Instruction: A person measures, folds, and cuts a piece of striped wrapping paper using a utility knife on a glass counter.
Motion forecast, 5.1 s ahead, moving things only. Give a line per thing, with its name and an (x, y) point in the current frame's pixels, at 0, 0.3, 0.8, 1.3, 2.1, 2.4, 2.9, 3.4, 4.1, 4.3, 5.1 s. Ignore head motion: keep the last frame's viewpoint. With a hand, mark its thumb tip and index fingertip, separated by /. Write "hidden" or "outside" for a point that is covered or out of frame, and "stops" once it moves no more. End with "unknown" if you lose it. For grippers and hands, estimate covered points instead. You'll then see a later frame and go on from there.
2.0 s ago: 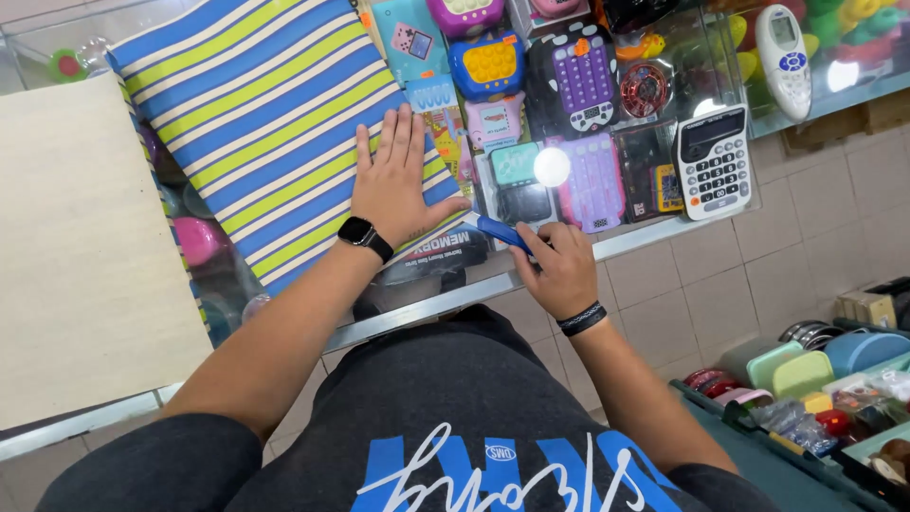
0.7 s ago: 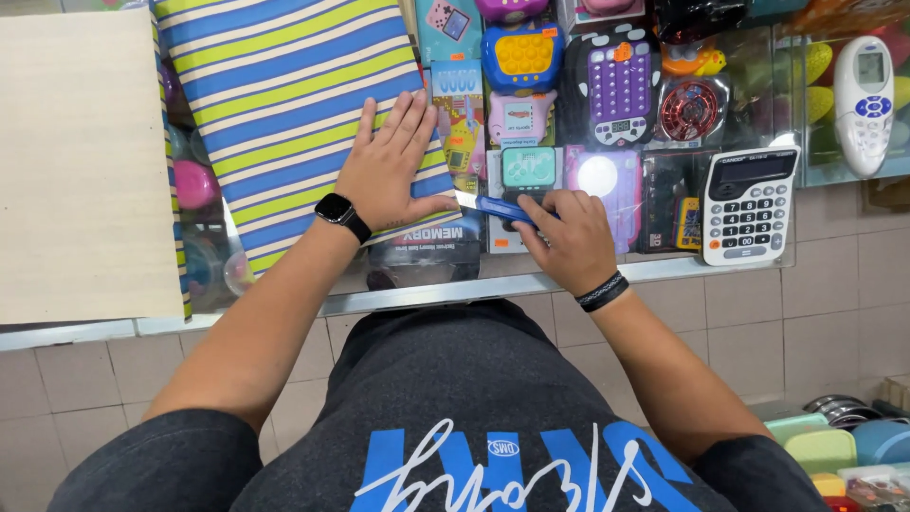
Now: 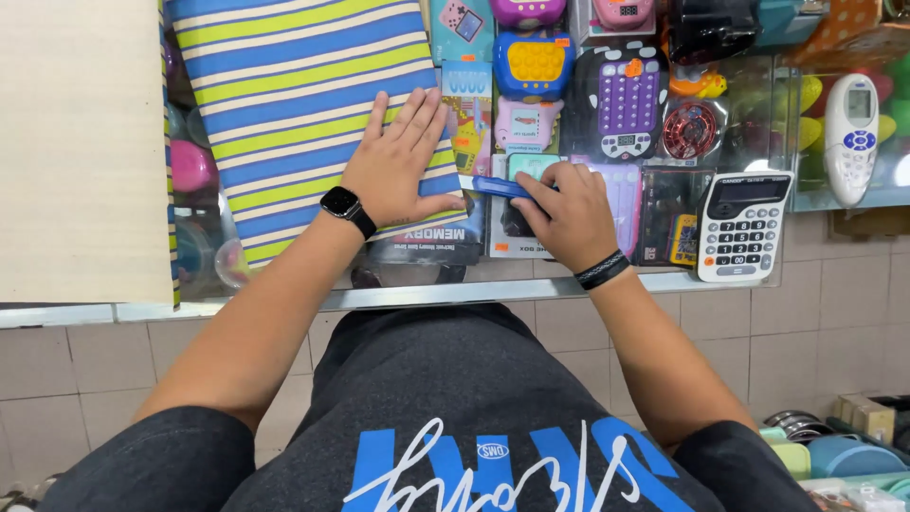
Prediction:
folded striped wrapping paper: (316, 114) (313, 113) (316, 110) (317, 94) (309, 89) (281, 76) (248, 83) (265, 130) (313, 147) (328, 139) (345, 142)
blue utility knife: (506, 189) (499, 179) (496, 166) (504, 188) (472, 240) (442, 247) (396, 255) (467, 254) (576, 113) stops
left hand: (468, 207)/(448, 107) (467, 204)/(448, 107) (464, 202)/(448, 111) (438, 119)/(429, 62) (422, 19)/outside (369, 265)/(381, 285) (257, 204)/(301, 207) (272, 254)/(278, 213) (339, 248)/(347, 217) (334, 224)/(340, 200) (236, 210)/(239, 186)
right hand: (517, 201)/(520, 180) (510, 189)/(512, 168) (506, 173)/(503, 150) (515, 197)/(514, 175) (476, 257)/(484, 232) (443, 260)/(449, 241) (395, 266)/(405, 251) (486, 277)/(482, 272) (600, 130)/(597, 106) (600, 109)/(591, 85) (597, 112)/(582, 99)

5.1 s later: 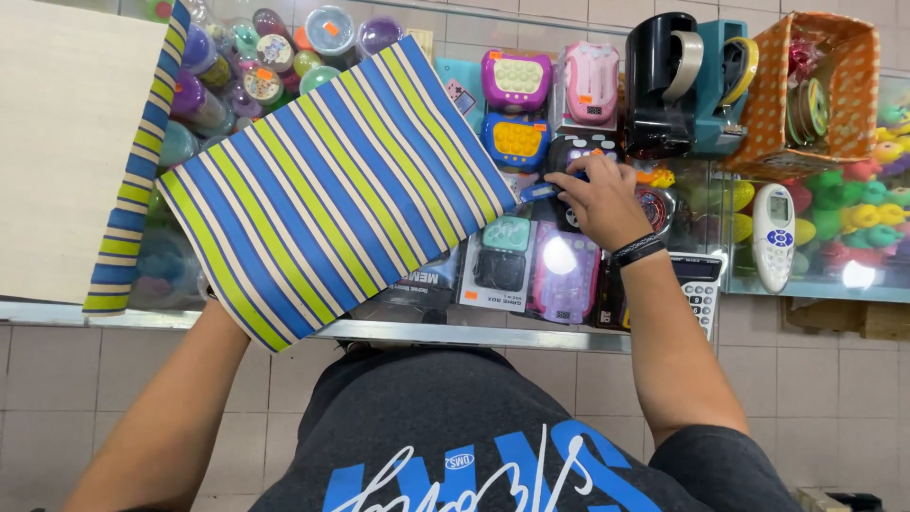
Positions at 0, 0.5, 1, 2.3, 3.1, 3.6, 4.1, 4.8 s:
blue utility knife: (543, 191) (536, 205) (534, 215) (539, 229) (536, 240) (529, 253) (528, 262) (514, 260)
left hand: (228, 239)/(235, 217) (176, 259)/(171, 234) (445, 189)/(430, 140) (481, 170)/(435, 104) stops
right hand: (562, 194)/(550, 182) (557, 207)/(539, 193) (546, 215)/(535, 203) (572, 237)/(546, 222) (561, 253)/(546, 233) (553, 263)/(540, 246) (549, 275)/(538, 256) (537, 274)/(526, 256)

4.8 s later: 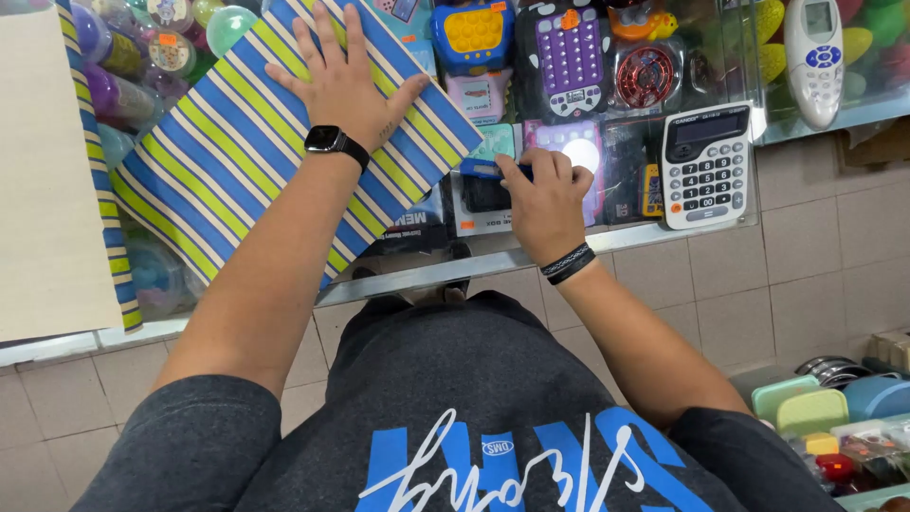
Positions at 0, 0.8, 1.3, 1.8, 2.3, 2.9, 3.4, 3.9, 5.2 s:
folded striped wrapping paper: (294, 139) (298, 140) (306, 131) (310, 129) (311, 127) (308, 134) (306, 140) stops
blue utility knife: (491, 169) (486, 172) (488, 135) (487, 128) (486, 139) (471, 153) (464, 163) (465, 178) (449, 194)
left hand: (425, 72)/(349, 3) (421, 62)/outside (446, 123)/(462, 86) (438, 140)/(462, 111) (437, 136)/(461, 106) (432, 129)/(458, 101) (430, 127)/(455, 100) (437, 132)/(456, 99) (443, 118)/(449, 71)
right hand: (521, 178)/(502, 161) (513, 178)/(498, 162) (523, 143)/(495, 127) (524, 135)/(493, 118) (525, 150)/(496, 132) (508, 161)/(485, 144) (503, 174)/(477, 155) (504, 186)/(475, 170) (483, 200)/(459, 185)

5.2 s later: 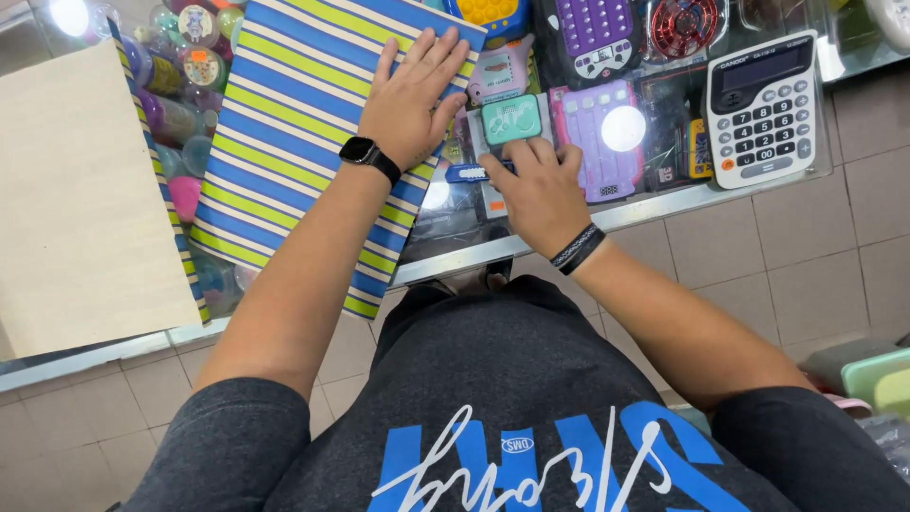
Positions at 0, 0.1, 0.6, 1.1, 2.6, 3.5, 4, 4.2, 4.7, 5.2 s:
folded striped wrapping paper: (333, 135) (332, 134) (334, 137) (332, 126) (324, 111) (318, 124) stops
blue utility knife: (476, 172) (465, 171) (473, 174) (483, 171) (468, 164) (465, 164) (457, 172) (464, 179) (454, 195) (460, 203)
left hand: (464, 93)/(466, 43) (462, 90)/(464, 39) (456, 73)/(453, 23) (449, 57)/(442, 7) (425, 14)/outside (415, 188)/(426, 136) stops
right hand: (512, 175)/(485, 161) (511, 175)/(478, 159) (516, 177)/(482, 164) (524, 182)/(490, 162) (509, 166)/(478, 153) (481, 164)/(473, 152) (476, 171)/(464, 157) (482, 181)/(468, 164) (476, 193)/(461, 182) (483, 200)/(464, 192)

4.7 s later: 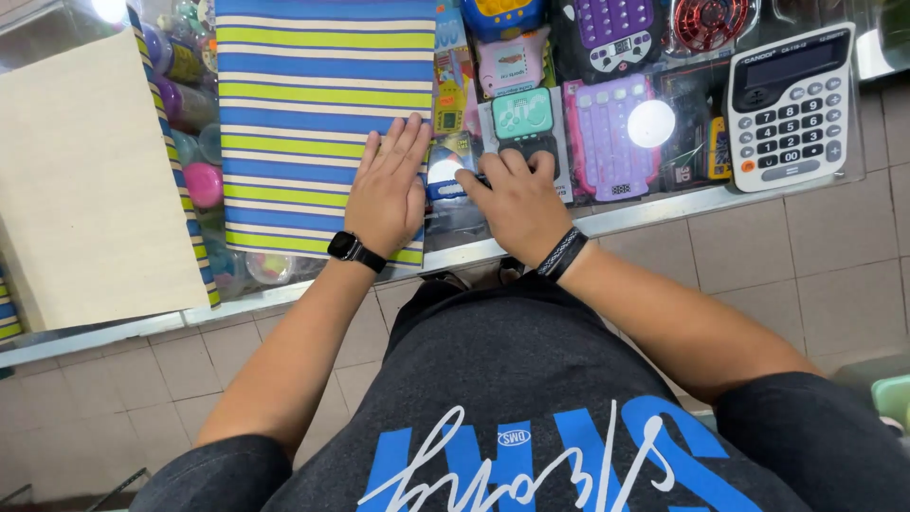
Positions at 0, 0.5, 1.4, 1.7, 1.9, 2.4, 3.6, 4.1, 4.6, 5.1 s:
folded striped wrapping paper: (323, 118) (324, 119) (324, 118) (320, 122) (312, 131) (293, 140) (289, 152) (277, 147) (293, 144) (299, 152)
blue utility knife: (455, 188) (460, 196) (460, 209) (457, 219) (458, 231) (454, 221) (426, 256) (429, 253) (441, 250) (458, 284)
left hand: (416, 176)/(430, 127) (413, 175)/(428, 129) (410, 174)/(426, 129) (385, 172)/(413, 133) (358, 170)/(393, 133) (388, 291)/(393, 198) (365, 193)/(376, 183) (313, 190)/(345, 179) (340, 214)/(354, 193) (377, 228)/(382, 205)
right hand: (477, 186)/(463, 174) (483, 193)/(465, 184) (486, 213)/(469, 201) (477, 220)/(467, 208) (477, 231)/(467, 216) (471, 233)/(466, 213) (441, 281)/(440, 249) (440, 281)/(444, 252) (448, 274)/(456, 252) (472, 309)/(471, 282)

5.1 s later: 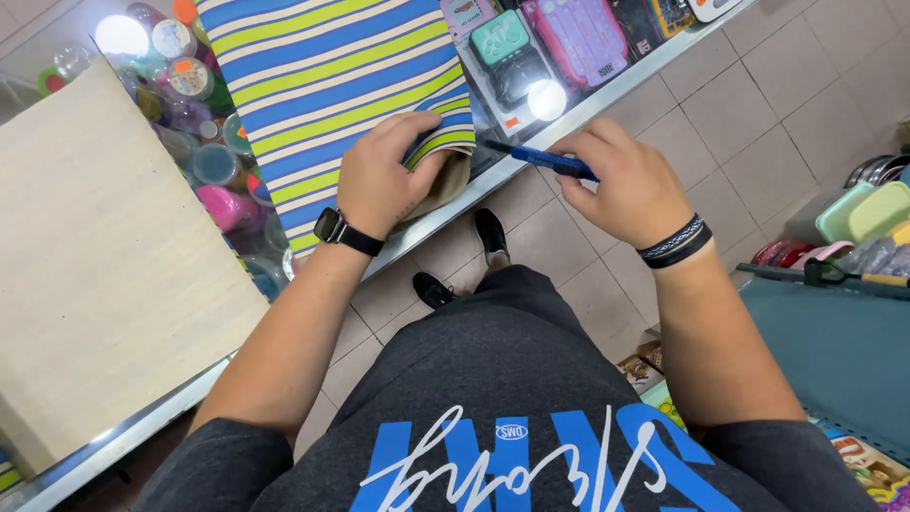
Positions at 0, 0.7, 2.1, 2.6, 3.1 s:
folded striped wrapping paper: (348, 92) (352, 88) (347, 54) (343, 73) (339, 32)
blue utility knife: (543, 159) (525, 153) (505, 65) (483, 31) outside
left hand: (441, 148)/(441, 120) (479, 173)/(480, 126) (515, 176)/(461, 83) (483, 178)/(438, 103) (291, 103)/(301, 97)
right hand: (565, 176)/(556, 149) (546, 168)/(531, 149) (517, 72)/(504, 53) (498, 41)/(484, 17) outside

